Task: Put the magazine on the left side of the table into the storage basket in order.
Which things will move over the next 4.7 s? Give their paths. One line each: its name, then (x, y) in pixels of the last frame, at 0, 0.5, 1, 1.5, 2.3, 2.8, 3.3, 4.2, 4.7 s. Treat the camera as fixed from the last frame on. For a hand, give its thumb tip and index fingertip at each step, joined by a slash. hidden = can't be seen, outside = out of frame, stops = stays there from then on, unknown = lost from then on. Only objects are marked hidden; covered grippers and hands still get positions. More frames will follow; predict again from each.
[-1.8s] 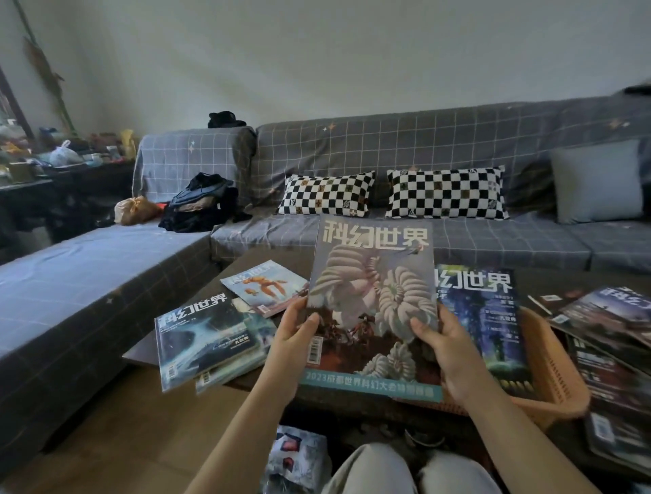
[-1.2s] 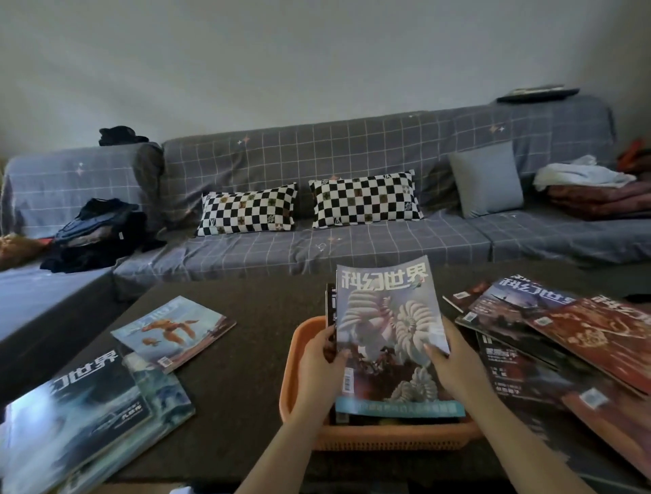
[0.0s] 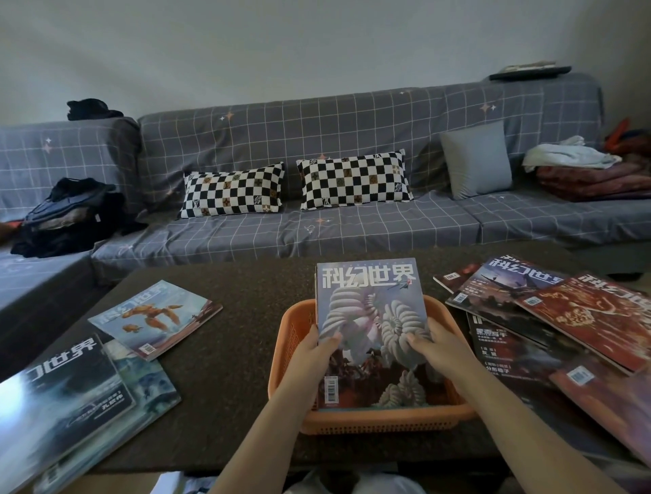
magazine with white spiral creature cover: (374, 334) (375, 331) (391, 316) (391, 316) (391, 316) (391, 316) (391, 316) hidden hidden
dark magazine with blue light beam cover: (56, 407) (56, 407) (56, 407) (53, 407) (77, 411) (150, 354) (290, 300) (380, 320) (378, 331)
left hand: (341, 333)/(341, 322) (342, 333)/(328, 325) (228, 349)/(229, 332) (71, 435)/(82, 421) (14, 473)/(7, 474) (39, 465)/(43, 446) (218, 381)/(218, 343) (329, 337)/(323, 317) (324, 341)/(323, 365)
right hand: (404, 330)/(407, 320) (400, 336)/(408, 322) (283, 335)/(282, 324) (160, 392)/(156, 386) (136, 411)/(147, 392) (170, 381)/(175, 358) (320, 325)/(325, 300) (424, 341)/(423, 301) (418, 349)/(424, 344)

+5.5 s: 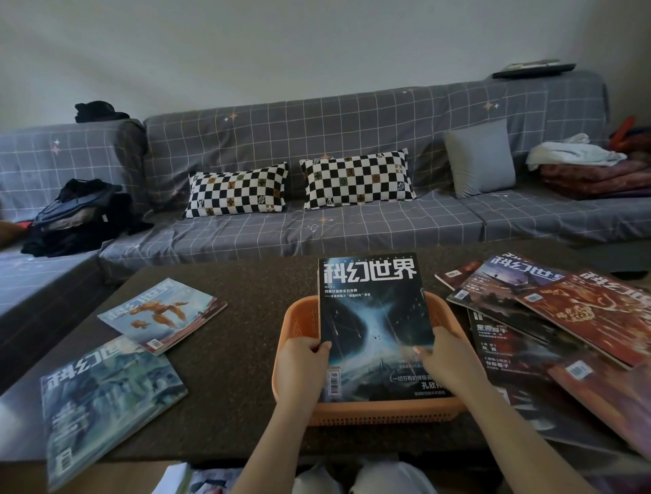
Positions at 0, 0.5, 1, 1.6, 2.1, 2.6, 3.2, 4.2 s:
dark magazine with blue light beam cover: (378, 328) (397, 299) (397, 299) (397, 299) (397, 299) (397, 299) (397, 299) hidden
light blue magazine with orange robot cover: (162, 315) (162, 315) (162, 315) (161, 312) (160, 354) (166, 356) (326, 300) (379, 325)
left hand: (326, 338)/(332, 352) (275, 324)/(266, 306) (173, 322)/(166, 315) (152, 333)/(125, 335) (138, 386)/(123, 392) (98, 428)/(95, 414) (267, 345)/(265, 328) (322, 335)/(322, 330)
right hand: (413, 346)/(421, 344) (335, 315)/(343, 291) (220, 300)/(223, 289) (198, 314)/(217, 297) (195, 360)/(219, 352) (197, 361)/(210, 348) (359, 308)/(363, 290) (413, 331)/(426, 301)

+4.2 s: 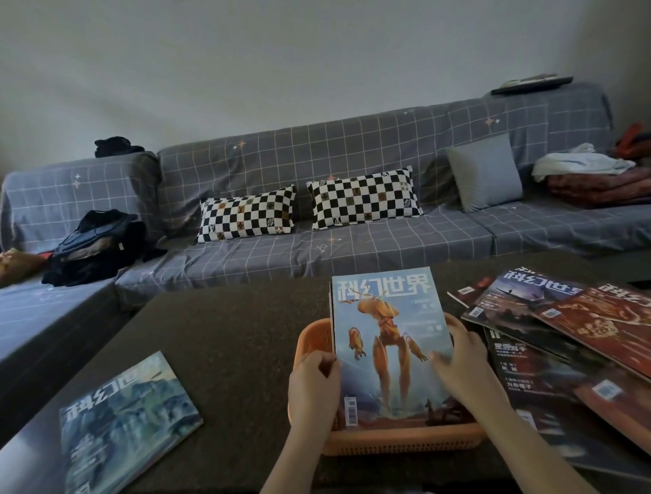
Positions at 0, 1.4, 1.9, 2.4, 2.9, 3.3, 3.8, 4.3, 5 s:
teal magazine with waterfall cover: (126, 424) (126, 424) (126, 424) (125, 421) (141, 443) (141, 446) (248, 377) (387, 328) (394, 347)
left hand: (336, 359)/(335, 354) (332, 360)/(325, 345) (193, 392)/(194, 372) (91, 469)/(85, 461) outside outside/(101, 487) (193, 451)/(201, 411) (347, 349)/(333, 330) (345, 350)/(329, 331)
right hand: (428, 352)/(440, 320) (415, 350)/(439, 324) (232, 384)/(237, 360) (171, 427)/(185, 402) (195, 435)/(217, 414) (194, 455)/(216, 445) (295, 376)/(295, 360) (417, 334)/(421, 317) (423, 350)/(432, 321)

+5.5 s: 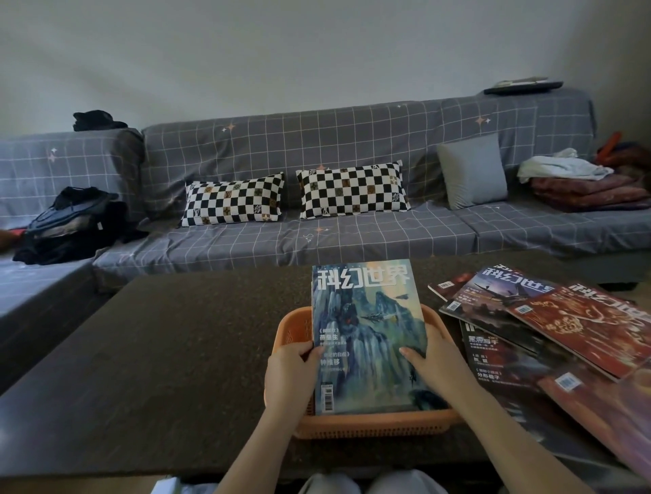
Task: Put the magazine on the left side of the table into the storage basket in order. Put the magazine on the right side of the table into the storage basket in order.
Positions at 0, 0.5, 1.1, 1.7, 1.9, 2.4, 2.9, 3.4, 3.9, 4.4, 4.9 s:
teal magazine with waterfall cover: (372, 336) (363, 330) (339, 306) (339, 306) (339, 306) (339, 306) (339, 306) (339, 306) (339, 306) hidden hidden
red magazine with ornate figure cover: (588, 324) (588, 324) (588, 324) (588, 324) (588, 324) (591, 325) (553, 317) (398, 283) (346, 303) (345, 306) (340, 308)
orange plastic basket: (366, 375) (359, 365) (337, 342) stops
left hand: (322, 344)/(318, 335) (310, 360)/(291, 340) (326, 327)/(309, 307) (478, 310)/(467, 297) (498, 302)/(489, 298) (532, 320)/(522, 313) (489, 332)/(484, 319) (352, 320)/(349, 312) (303, 334)/(296, 319) (296, 331)/(289, 322) (295, 330)/(285, 321)
right hand: (399, 349)/(414, 321) (397, 359)/(420, 331) (401, 332)/(415, 310) (530, 327)/(543, 321) (559, 336)/(590, 333) (594, 352)/(616, 354) (570, 361)/(586, 372) (446, 310)/(450, 303) (376, 323)/(381, 309) (376, 325)/(383, 299) (373, 334)/(385, 312)

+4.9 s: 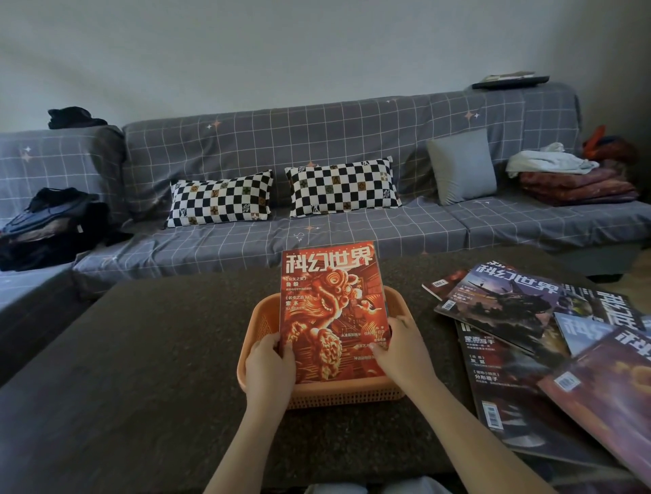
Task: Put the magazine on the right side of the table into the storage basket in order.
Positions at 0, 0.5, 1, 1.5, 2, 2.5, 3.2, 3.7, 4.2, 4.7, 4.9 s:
brown magazine with golden dragon cover: (608, 395) (608, 395) (608, 395) (608, 395) (608, 395) (608, 395) (647, 427) (499, 311) (366, 302) (339, 309) (338, 311)
left hand: (287, 337)/(276, 327) (288, 336)/(279, 328) (290, 336)/(281, 327) (301, 336)/(284, 323) (401, 349)/(393, 320) (549, 380)/(535, 358) (556, 404)/(560, 396) (423, 340)/(425, 324) (317, 331)/(309, 322) (306, 338)/(282, 314) (295, 336)/(278, 319)
right hand: (368, 338)/(380, 315) (372, 326)/(382, 315) (376, 331)/(386, 324) (365, 340)/(384, 311) (440, 356)/(450, 332) (612, 426)/(634, 417) outside (552, 371)/(578, 349) (403, 331)/(417, 309) (377, 323)/(388, 297) (382, 326)/(391, 306)

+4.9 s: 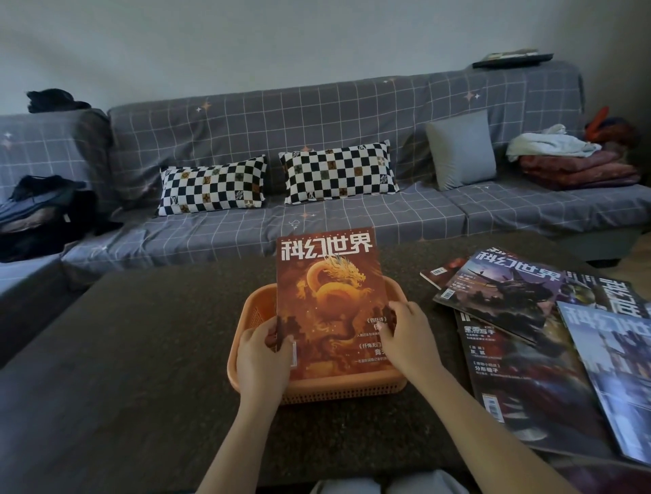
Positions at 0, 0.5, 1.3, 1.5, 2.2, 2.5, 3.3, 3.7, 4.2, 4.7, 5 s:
brown magazine with golden dragon cover: (334, 303) (334, 302) (318, 300) (318, 300) (318, 300) (318, 300) hidden hidden hidden hidden hidden
purple magazine with spiky spaceship cover: (499, 293) (499, 293) (499, 293) (503, 290) (484, 290) (415, 284) (333, 302) (334, 304) (333, 301) (331, 307) (331, 307)
left hand: (288, 330)/(270, 313) (292, 324)/(272, 306) (460, 286)/(447, 275) (466, 287)/(455, 286) (437, 285)/(434, 285) (363, 298)/(358, 296) (282, 331)/(271, 314) (282, 333)/(272, 320) (304, 339)/(298, 315) (481, 357)/(487, 336) (573, 379)/(566, 359)
right hand: (379, 318)/(388, 297) (374, 317)/(388, 298) (520, 313)/(526, 309) (530, 318)/(542, 318) (522, 329)/(517, 335) (464, 321)/(459, 315) (371, 323)/(379, 295) (370, 320)/(379, 309) (387, 332)/(398, 304) (557, 358)/(555, 348) outside

